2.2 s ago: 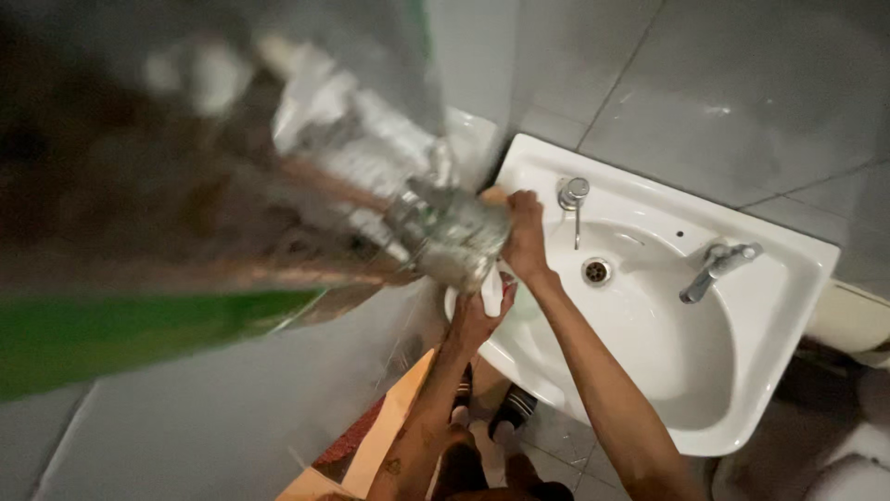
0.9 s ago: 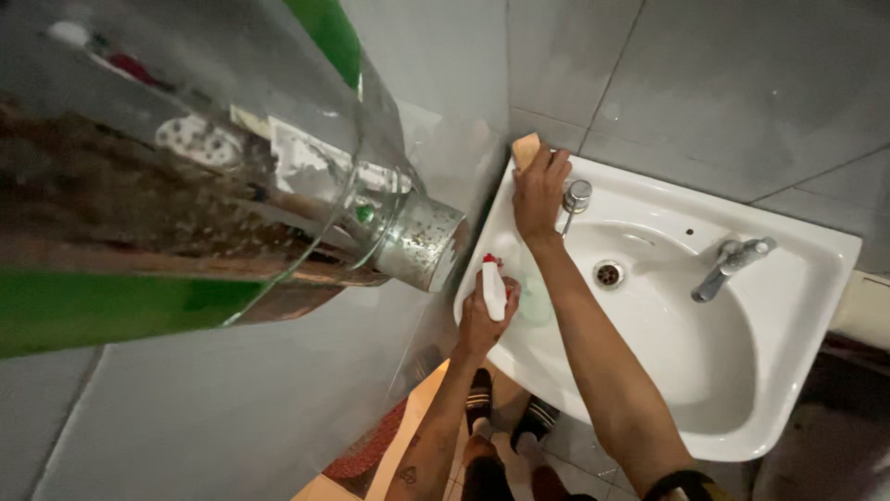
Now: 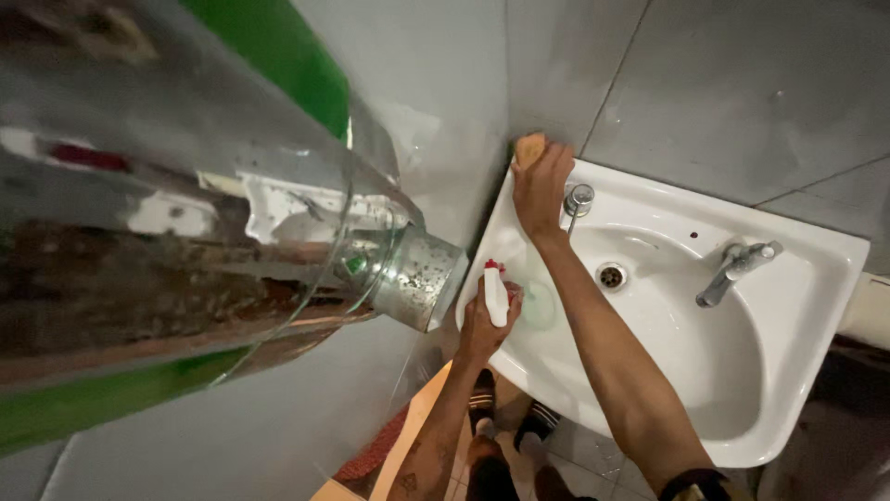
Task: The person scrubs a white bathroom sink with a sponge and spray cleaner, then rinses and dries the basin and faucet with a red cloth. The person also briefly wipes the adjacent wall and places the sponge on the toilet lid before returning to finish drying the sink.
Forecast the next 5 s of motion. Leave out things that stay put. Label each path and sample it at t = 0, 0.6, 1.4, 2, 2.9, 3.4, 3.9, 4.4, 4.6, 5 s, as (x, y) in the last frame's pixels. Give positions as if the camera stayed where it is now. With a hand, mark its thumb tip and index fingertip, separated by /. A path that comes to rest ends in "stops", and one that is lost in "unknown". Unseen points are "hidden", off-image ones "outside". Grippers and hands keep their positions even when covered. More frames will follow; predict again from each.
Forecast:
tan rectangular scrubbing sponge: (530, 152) (498, 217) (539, 264) (610, 307) (603, 357) (559, 379) (611, 399) (596, 403) (627, 397) (650, 398)
clear spray bottle with white and red trigger: (509, 296) (493, 293) (501, 315) (505, 320) (502, 311) (503, 309) (502, 313) (500, 311) stops
left hand: (519, 298)/(500, 271) (517, 297)/(500, 269) (508, 306)/(497, 284) (509, 309)/(493, 288) (512, 311)/(486, 281) (512, 310)/(489, 281) (510, 311)/(488, 283) (509, 309)/(494, 287) (507, 308)/(494, 285) (505, 305)/(488, 279)
right hand: (514, 166)/(540, 150) (496, 229)/(511, 213) (536, 279)/(550, 260) (603, 322)/(617, 311) (594, 371)/(589, 358) (563, 389)/(548, 372) (600, 413)/(585, 393) (600, 412)/(587, 393) (620, 407)/(607, 391) (635, 412)/(624, 399)

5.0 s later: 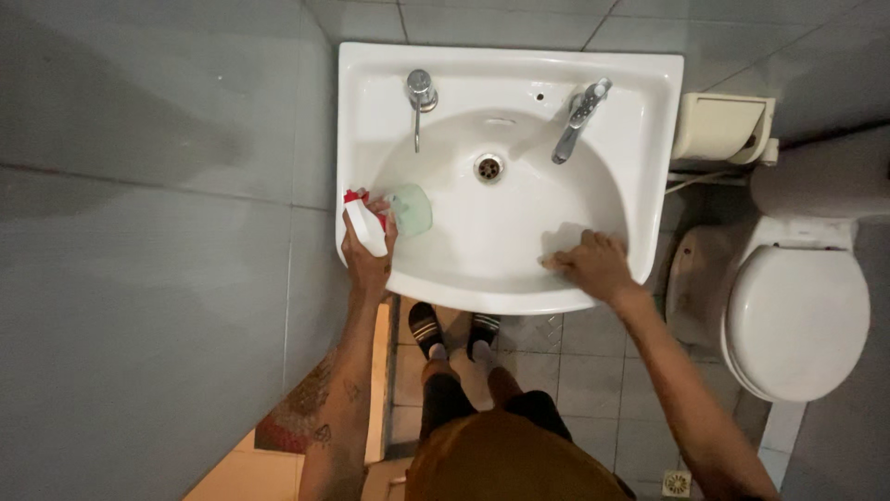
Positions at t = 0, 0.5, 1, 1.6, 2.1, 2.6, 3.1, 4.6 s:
tan rectangular scrubbing sponge: (559, 262) (551, 255) (592, 212) (579, 169) (561, 151) (536, 144) (501, 127) (484, 117)
right hand: (548, 278)/(538, 271) (572, 263)/(554, 245) (613, 214)/(597, 194) (603, 191)/(591, 163) (584, 179)/(578, 154) (557, 161)/(550, 142) (525, 144)/(517, 130) (445, 129)/(467, 116)

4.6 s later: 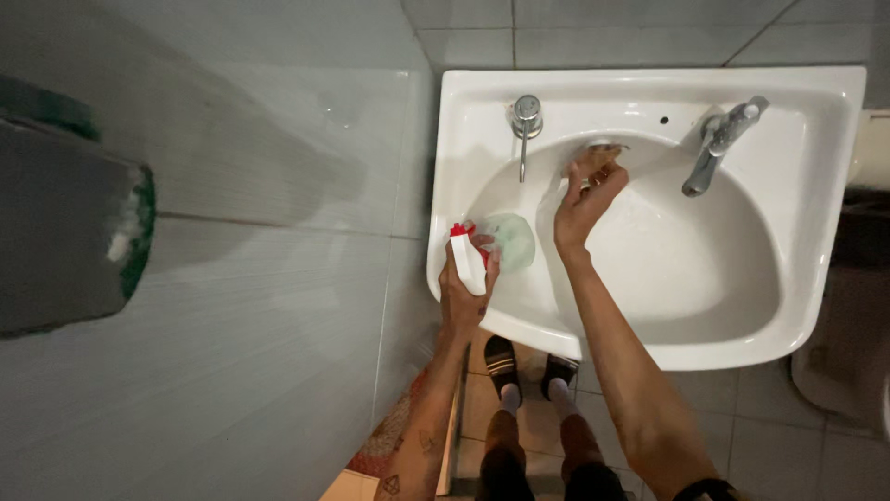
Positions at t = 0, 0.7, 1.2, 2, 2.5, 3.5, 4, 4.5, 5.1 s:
tan rectangular scrubbing sponge: (595, 159) (594, 160) (511, 182) (527, 170) (515, 186) (489, 218) (485, 241) (503, 256) (517, 247)
clear spray bottle with white and red trigger: (485, 253) (486, 260) (487, 265) (488, 266) (485, 264) (429, 239) (425, 243) (447, 354) (470, 355)
left hand: (495, 253)/(470, 226) (494, 262)/(471, 232) (498, 262)/(475, 232) (498, 265)/(474, 232) (496, 263)/(473, 231) (436, 243)/(394, 212) (427, 241)/(387, 211) (464, 337)/(458, 314) (481, 341)/(476, 337)
right hand: (552, 172)/(577, 158) (562, 169)/(586, 158) (525, 195)/(540, 172) (537, 187)/(553, 166) (517, 202)/(533, 179) (489, 231)/(493, 211) (479, 253)/(482, 233) (501, 269)/(503, 248) (511, 255)/(525, 236)

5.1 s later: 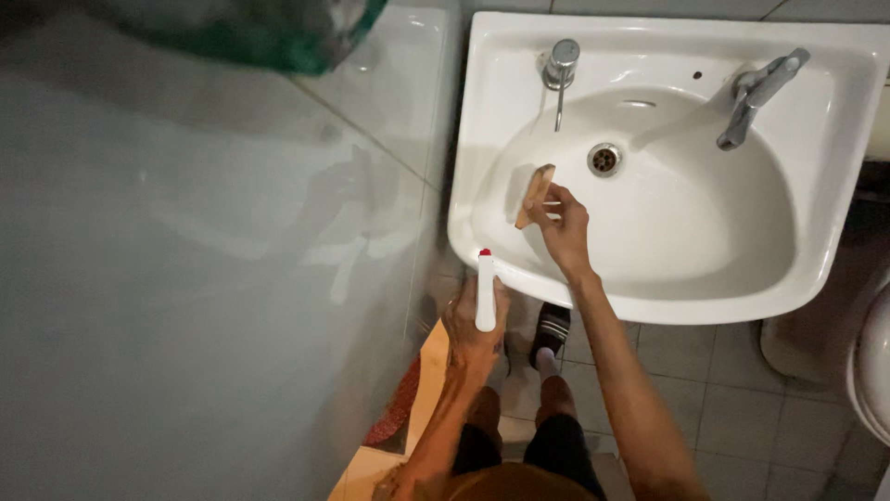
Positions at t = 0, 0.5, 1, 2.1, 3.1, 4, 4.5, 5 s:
tan rectangular scrubbing sponge: (535, 196) (535, 203) (528, 208) (527, 211) (527, 214) (532, 216) (554, 224) (554, 224)
clear spray bottle with white and red trigger: (485, 294) (497, 303) (505, 293) (502, 294) (505, 289) (512, 304) (532, 303) (650, 371)
left hand: (499, 280)/(492, 278) (505, 289)/(496, 275) (512, 287)/(502, 274) (509, 288)/(498, 274) (518, 280)/(510, 270) (473, 295)/(525, 255) (488, 290)/(545, 249) (677, 457)/(648, 302)
right hand: (529, 202)/(543, 186) (530, 206)/(541, 193) (525, 208)/(535, 197) (522, 212)/(533, 198) (524, 214)/(533, 202) (531, 229)/(544, 217) (692, 222)/(704, 195) (603, 389)/(622, 345)

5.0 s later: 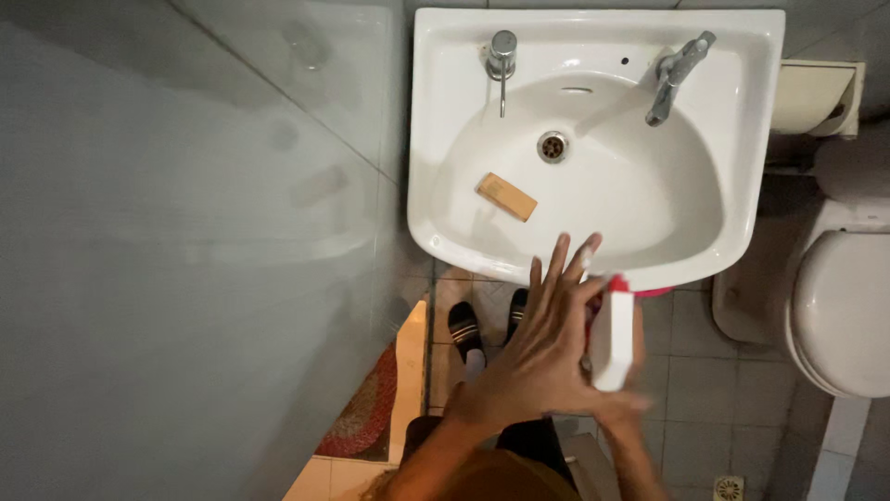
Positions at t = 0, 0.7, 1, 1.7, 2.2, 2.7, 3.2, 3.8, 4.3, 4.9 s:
clear spray bottle with white and red trigger: (606, 334) (534, 307) (528, 306) (536, 305) (590, 310) (634, 320) (628, 316) (633, 318) (659, 329) (610, 314)
left hand: (632, 412)/(599, 266) (470, 231)/(453, 200) (467, 230)/(453, 200) (465, 232)/(451, 201) (464, 234)/(450, 203) (466, 235)/(452, 205) (473, 232)/(457, 202) (570, 227)/(553, 190) (570, 232)/(552, 199) (564, 226)/(549, 195)
right hand: (564, 356)/(580, 312) (514, 281)/(517, 281) (508, 279)/(513, 279) (519, 280)/(523, 279) (580, 278)/(579, 279) (632, 287)/(629, 287) (627, 283)/(618, 287) (633, 286)/(635, 283) (660, 298)/(662, 293) (594, 286)/(604, 277)

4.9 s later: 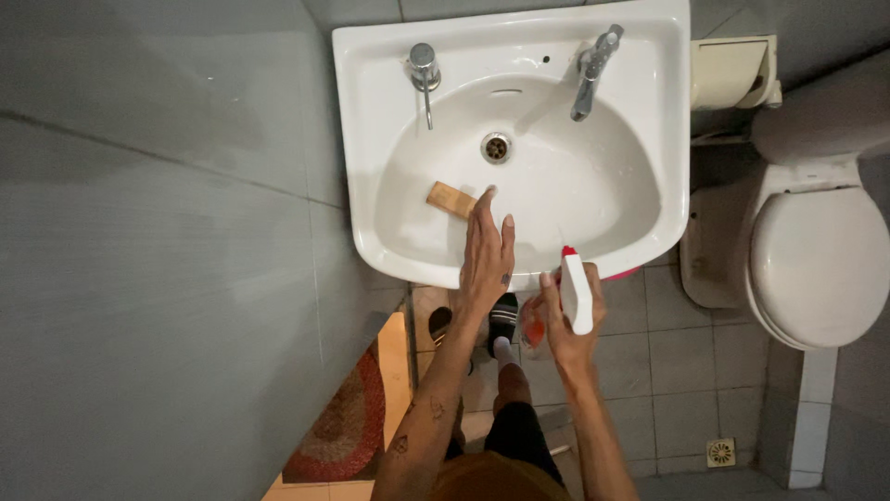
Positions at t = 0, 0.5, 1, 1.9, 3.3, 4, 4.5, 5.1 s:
tan rectangular scrubbing sponge: (452, 200) (452, 200) (452, 200) (417, 164) (390, 136) (515, 98) (456, 77) (530, 80)
clear spray bottle with white and red trigger: (563, 299) (532, 302) (526, 291) (384, 207) (364, 199) stops
left hand: (508, 218)/(490, 189) (498, 216)/(483, 190) (489, 280)/(497, 231) (415, 214)/(373, 179) (404, 207)/(379, 178) stops
right hand: (544, 274)/(554, 263) (506, 284)/(516, 274) (507, 265)/(536, 226) (435, 180)/(429, 149) (401, 156)/(392, 127) (502, 89)/(507, 82) (462, 87)/(474, 68) (514, 85)/(535, 76)

